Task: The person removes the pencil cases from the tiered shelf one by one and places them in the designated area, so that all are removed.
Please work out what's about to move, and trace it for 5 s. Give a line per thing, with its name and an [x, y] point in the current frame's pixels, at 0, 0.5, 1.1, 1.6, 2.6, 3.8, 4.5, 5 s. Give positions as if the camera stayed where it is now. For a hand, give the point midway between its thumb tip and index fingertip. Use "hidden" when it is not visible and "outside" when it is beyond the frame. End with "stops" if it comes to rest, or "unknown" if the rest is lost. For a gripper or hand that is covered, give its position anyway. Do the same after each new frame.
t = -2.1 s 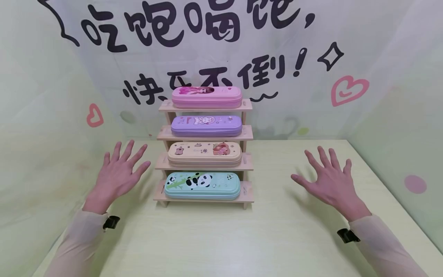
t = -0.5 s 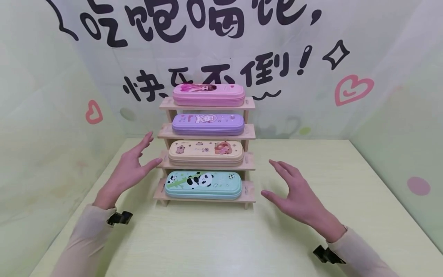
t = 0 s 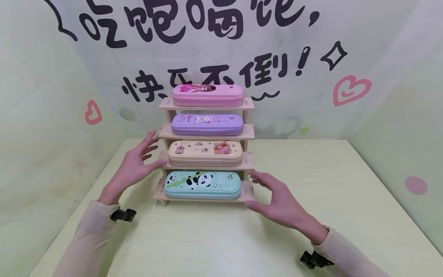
mint green panda pencil case: [203, 184] [203, 184] [203, 184] [203, 184] [202, 185] [203, 186] [207, 189] [217, 193]
right hand: [248, 188] [239, 189] [234, 189] [233, 188] [228, 187] [225, 189] [229, 190] [241, 192]

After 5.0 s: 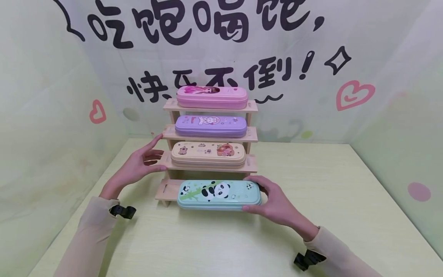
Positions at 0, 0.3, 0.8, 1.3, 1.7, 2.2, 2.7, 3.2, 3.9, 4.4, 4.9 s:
mint green panda pencil case: [219, 194] [230, 194] [250, 196] [273, 195] [296, 191] [305, 180] [304, 167] [303, 162] [300, 158] stops
right hand: [243, 194] [254, 195] [274, 198] [299, 197] [322, 195] [330, 182] [325, 169] [324, 162] [321, 159] stops

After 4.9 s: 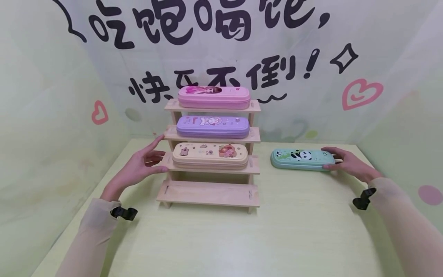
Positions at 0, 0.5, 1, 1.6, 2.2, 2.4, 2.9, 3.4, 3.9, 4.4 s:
right hand: [325, 158] [331, 157] [330, 164] [292, 177] [250, 162] [243, 159] [240, 159] [234, 156] stops

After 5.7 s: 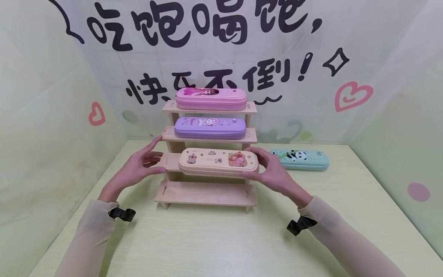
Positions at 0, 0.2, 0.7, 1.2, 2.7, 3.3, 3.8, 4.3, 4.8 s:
beige cartoon pencil case: [219, 162] [222, 163] [234, 168] [250, 170] [313, 179] [309, 181] [309, 178] stops
right hand: [244, 162] [248, 163] [260, 167] [279, 169] [342, 181] [335, 181] [334, 178] stops

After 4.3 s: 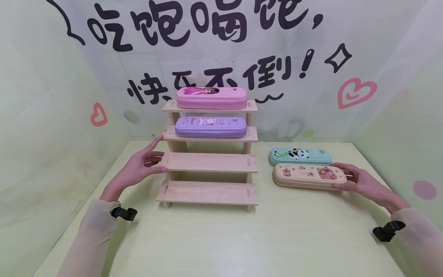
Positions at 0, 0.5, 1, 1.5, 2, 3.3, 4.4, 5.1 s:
beige cartoon pencil case: [309, 175] [309, 174] [308, 174] [308, 174] [284, 171] stops
right hand: [336, 175] [335, 174] [334, 174] [335, 174] [337, 172] [287, 169] [244, 131] [240, 125]

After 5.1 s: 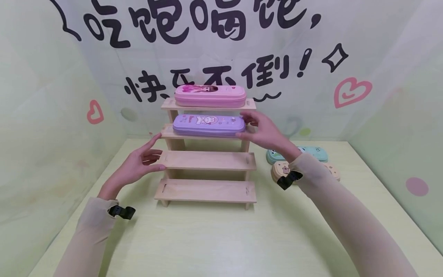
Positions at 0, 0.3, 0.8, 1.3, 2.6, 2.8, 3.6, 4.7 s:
purple cartoon pencil case: [209, 124] [209, 124] [210, 126] [211, 127] [211, 127] [211, 128] [216, 132] [240, 146]
right hand: [238, 124] [234, 123] [234, 125] [233, 125] [233, 127] [234, 127] [241, 129] [268, 145]

